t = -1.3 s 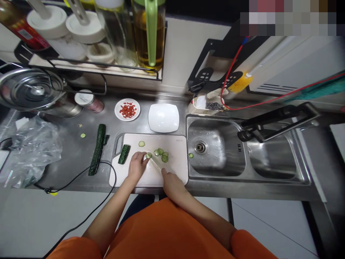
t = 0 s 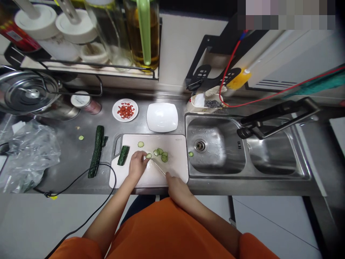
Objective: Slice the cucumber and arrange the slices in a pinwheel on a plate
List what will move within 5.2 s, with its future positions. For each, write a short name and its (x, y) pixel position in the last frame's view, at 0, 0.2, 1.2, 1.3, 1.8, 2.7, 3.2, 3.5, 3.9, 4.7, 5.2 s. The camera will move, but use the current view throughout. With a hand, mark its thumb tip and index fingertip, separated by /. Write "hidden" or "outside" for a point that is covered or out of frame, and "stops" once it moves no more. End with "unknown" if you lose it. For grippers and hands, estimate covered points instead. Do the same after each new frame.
kitchen knife with black handle: (163, 171) (166, 172) (170, 170) (168, 167) (162, 168) (164, 169) (168, 170) (168, 171) (169, 172) (167, 168) (163, 167)
round cucumber slice: (149, 156) (145, 149) (141, 144) (141, 144) (141, 144) (141, 144) hidden hidden hidden hidden hidden
round cucumber slice: (156, 153) (156, 153) (155, 153) (152, 155) (151, 155) (151, 155) (142, 145) stops
round cucumber slice: (160, 151) (160, 151) (160, 151) (160, 151) (160, 151) (160, 151) (160, 151) (160, 151) (160, 151) (152, 155) (152, 155)
left hand: (148, 157)/(147, 156) (144, 149)/(144, 149) (153, 153)/(153, 153) (150, 153)/(151, 153) (150, 158)/(149, 153) (149, 157)/(149, 154) (140, 144)/(141, 144) (149, 146)/(152, 141) (158, 152)/(159, 153) (150, 157)/(150, 153) (151, 157)/(150, 153)
right hand: (174, 185)/(166, 177) (180, 187)/(171, 178) (183, 184)/(174, 177) (180, 182)/(173, 174) (172, 178)/(166, 173) (175, 181)/(168, 175) (182, 186)/(172, 177) (182, 186)/(173, 178) (182, 185)/(173, 177) (178, 179)/(170, 173) (173, 178)/(166, 173)

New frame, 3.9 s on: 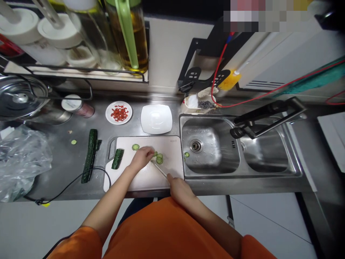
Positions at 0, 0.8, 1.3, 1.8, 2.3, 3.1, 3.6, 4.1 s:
kitchen knife with black handle: (163, 173) (161, 169) (157, 169) (157, 169) (160, 172) (162, 173) (162, 172) (164, 169)
round cucumber slice: (155, 153) (146, 157) (146, 157) (146, 157) (147, 157) (135, 146) stops
round cucumber slice: hidden (153, 149) (153, 149) (153, 149) (153, 149) (153, 149) (147, 153) (148, 158)
left hand: (152, 154)/(153, 154) (145, 159)/(145, 155) (145, 159)/(145, 155) (145, 159)/(145, 155) (145, 159)/(145, 158) (152, 150)/(154, 146) (146, 152)/(148, 153) (148, 156)/(148, 149)
right hand: (177, 186)/(168, 179) (172, 181)/(165, 175) (167, 179)/(161, 174) (167, 179)/(161, 174) (173, 185)/(165, 177) (175, 186)/(167, 178) (175, 186)/(167, 179) (175, 183)/(168, 176)

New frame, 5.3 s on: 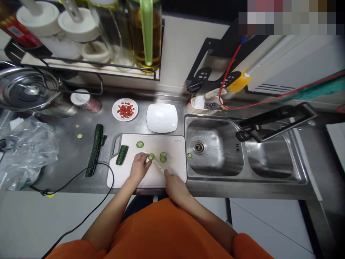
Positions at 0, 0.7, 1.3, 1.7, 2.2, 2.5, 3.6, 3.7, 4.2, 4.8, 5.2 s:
kitchen knife with black handle: (162, 169) (165, 172) (167, 174) (167, 174) (167, 174) (167, 173) (165, 169) (165, 169) (166, 169) (162, 168) (162, 169)
round cucumber slice: (151, 156) (151, 156) (143, 145) stops
round cucumber slice: (163, 155) (163, 155) (163, 155) (163, 155) (164, 155) (147, 157) (148, 155) (148, 155) (149, 155) (150, 155) (151, 156)
left hand: (150, 160)/(150, 155) (150, 159)/(150, 154) (140, 145)/(142, 145) (159, 154)/(162, 151) (161, 157)/(162, 157) (147, 155)/(150, 156) (146, 158)/(151, 153) (146, 157)/(151, 153) (148, 153)/(149, 150) (149, 158)/(149, 156) (148, 158)/(149, 155)
right hand: (172, 181)/(165, 175) (176, 185)/(169, 175) (181, 188)/(172, 180) (180, 186)/(171, 179) (179, 187)/(172, 180) (180, 187)/(172, 180) (176, 183)/(169, 176) (177, 183)/(169, 176) (177, 181)/(170, 175) (172, 180)/(166, 173) (171, 182)/(165, 176)

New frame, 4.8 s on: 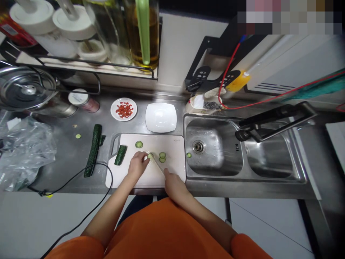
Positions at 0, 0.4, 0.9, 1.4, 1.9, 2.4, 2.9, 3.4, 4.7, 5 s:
round cucumber slice: (149, 155) (150, 156) (150, 156) (149, 156) (140, 145) (139, 144) (139, 144) (139, 144) (139, 144) hidden
round cucumber slice: (162, 155) (162, 155) (162, 155) (162, 155) (162, 155) (163, 156) (153, 150) (150, 155) (150, 155) (141, 146)
left hand: (147, 158)/(148, 156) (147, 158)/(148, 155) (147, 158)/(148, 155) (148, 158)/(149, 158) (138, 143)/(140, 142) (160, 155)/(162, 154) (151, 151)/(151, 150) (148, 158)/(148, 154) (148, 158)/(148, 156) (140, 148)/(140, 147)
right hand: (171, 180)/(165, 173) (170, 182)/(164, 176) (169, 182)/(163, 175) (174, 186)/(167, 178) (176, 186)/(168, 179) (175, 185)/(168, 177) (176, 186)/(169, 179) (173, 181)/(167, 174) (171, 182)/(165, 174) (176, 187)/(168, 179)

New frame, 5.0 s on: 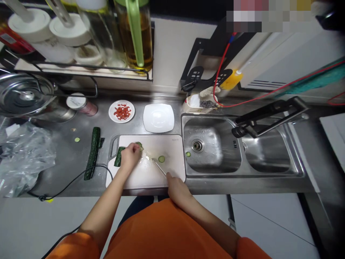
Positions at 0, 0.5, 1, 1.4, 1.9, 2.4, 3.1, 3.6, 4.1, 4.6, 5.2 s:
kitchen knife with black handle: (163, 171) (166, 172) (169, 171) (171, 168) (166, 167) (163, 168) (166, 166) (166, 164) (160, 165) (159, 164) (168, 174)
round cucumber slice: (161, 159) (161, 159) (163, 159) (149, 157) (150, 157) (150, 156) (151, 159) (150, 154) stops
left hand: (139, 148)/(139, 148) (159, 156)/(161, 153) (161, 159)/(164, 159) (148, 153)/(151, 155) (148, 159)/(148, 154) (149, 158)/(150, 154) (151, 158)/(150, 159) (150, 158)/(147, 154) stops
right hand: (175, 185)/(168, 179) (175, 184)/(168, 178) (176, 185)/(169, 179) (179, 184)/(172, 177) (176, 182)/(168, 175) (174, 182)/(167, 173) (176, 181)/(170, 172) (175, 179)/(169, 171) (170, 177)/(164, 170) (169, 177)/(163, 171) (180, 186)/(173, 179)

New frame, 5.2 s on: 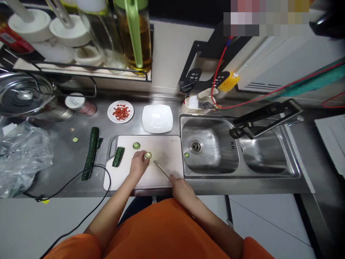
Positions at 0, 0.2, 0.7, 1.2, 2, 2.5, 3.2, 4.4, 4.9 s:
kitchen knife with black handle: (166, 173) (175, 165) (178, 160) (176, 151) (179, 161) stops
white square plate: (157, 119) (157, 119) (157, 119) (157, 119) (158, 118) (156, 145) (154, 155) stops
round cucumber slice: (148, 155) (149, 155) (140, 147) (138, 146) (135, 146) (133, 146) (133, 146) (134, 146) (148, 151)
left hand: (148, 157)/(147, 153) (148, 157)/(147, 155) (139, 147)/(139, 146) (140, 147)/(143, 143) (147, 130)/(146, 128) (142, 159)/(139, 159) (136, 161)/(134, 161) (131, 145)/(129, 146) (148, 153)/(146, 153)
right hand: (178, 186)/(171, 180) (178, 179)/(175, 167) (178, 173)/(175, 161) (176, 161)/(175, 153) (174, 125)/(171, 123) (174, 153)/(172, 152) (174, 160)/(173, 160) (158, 158)/(156, 159) (152, 150)/(150, 150)

